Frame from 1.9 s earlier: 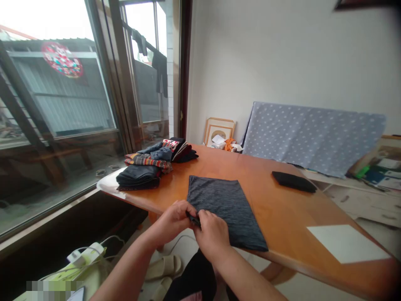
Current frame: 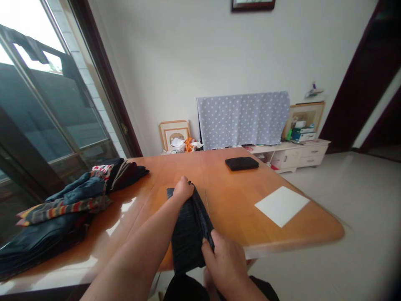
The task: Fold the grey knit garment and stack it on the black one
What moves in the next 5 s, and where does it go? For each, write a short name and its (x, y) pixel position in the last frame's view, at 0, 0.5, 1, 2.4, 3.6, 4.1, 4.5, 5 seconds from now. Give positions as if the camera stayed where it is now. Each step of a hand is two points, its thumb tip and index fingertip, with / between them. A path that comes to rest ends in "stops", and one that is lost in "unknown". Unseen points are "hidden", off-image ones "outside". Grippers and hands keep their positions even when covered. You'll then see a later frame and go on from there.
grey knit garment: (190, 228) (191, 229) (192, 229) (189, 228) (186, 228) (181, 218) (179, 201) (183, 201)
left hand: (193, 186)/(188, 182) (186, 195)/(190, 194) (203, 214)/(201, 202) (191, 286)/(197, 259) (166, 231)/(176, 220) (168, 242)/(179, 227) (172, 214)/(172, 206) (170, 208)/(166, 199)
right hand: (208, 240)/(211, 249) (212, 235)/(215, 247) (217, 234)/(217, 228) (225, 251)/(216, 240) (211, 251)/(200, 244) (201, 224)/(195, 226) (183, 192)/(182, 193) (184, 189)/(184, 188)

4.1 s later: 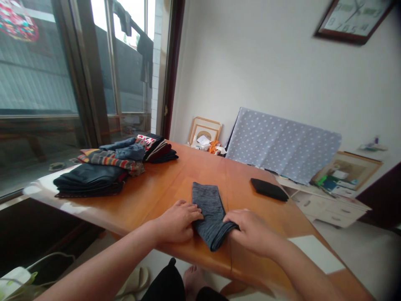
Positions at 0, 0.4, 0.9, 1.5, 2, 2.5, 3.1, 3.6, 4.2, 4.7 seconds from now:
grey knit garment: (211, 215) (209, 198) (209, 199) (208, 196) (205, 198) (209, 194) (209, 196) (208, 196) (208, 196) (225, 195)
left hand: (193, 231)/(206, 222) (203, 207)/(200, 199) (197, 200)/(193, 189) (195, 202)/(192, 189) (195, 201)/(193, 192) (197, 187)/(199, 183) (222, 200)/(221, 192) unknown
right hand: (233, 231)/(225, 230) (216, 191)/(213, 192) (213, 188)/(211, 187) (212, 181)/(211, 176) (199, 189)/(197, 183) (234, 192)/(231, 190) (233, 202)/(229, 198) (238, 205)/(233, 204) (227, 194)/(226, 191) (227, 192)/(224, 178)

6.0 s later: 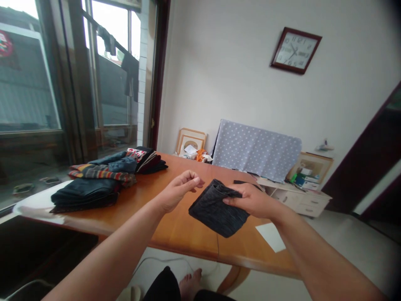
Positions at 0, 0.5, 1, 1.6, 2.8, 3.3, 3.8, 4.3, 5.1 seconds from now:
grey knit garment: (219, 209) (224, 221) (217, 231) (219, 212) (241, 210) (254, 185) (252, 180) stops
left hand: (200, 181)/(200, 184) (197, 250)/(201, 227) unknown
right hand: (227, 203)/(220, 202) (232, 215)/(223, 210) (226, 221)/(215, 212) (225, 201)/(220, 194) (253, 212)/(250, 209) unknown

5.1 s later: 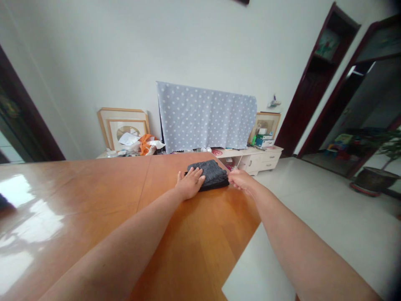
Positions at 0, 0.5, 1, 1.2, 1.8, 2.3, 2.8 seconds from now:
left hand: (206, 178)/(205, 172) (210, 186)/(208, 173) (209, 187)/(209, 174) (208, 187)/(208, 174) (167, 231)/(166, 208) outside unknown
right hand: (228, 180)/(229, 179) (226, 179)/(226, 179) (218, 175)/(215, 169) (218, 178)/(216, 172) (220, 212)/(219, 200) outside outside

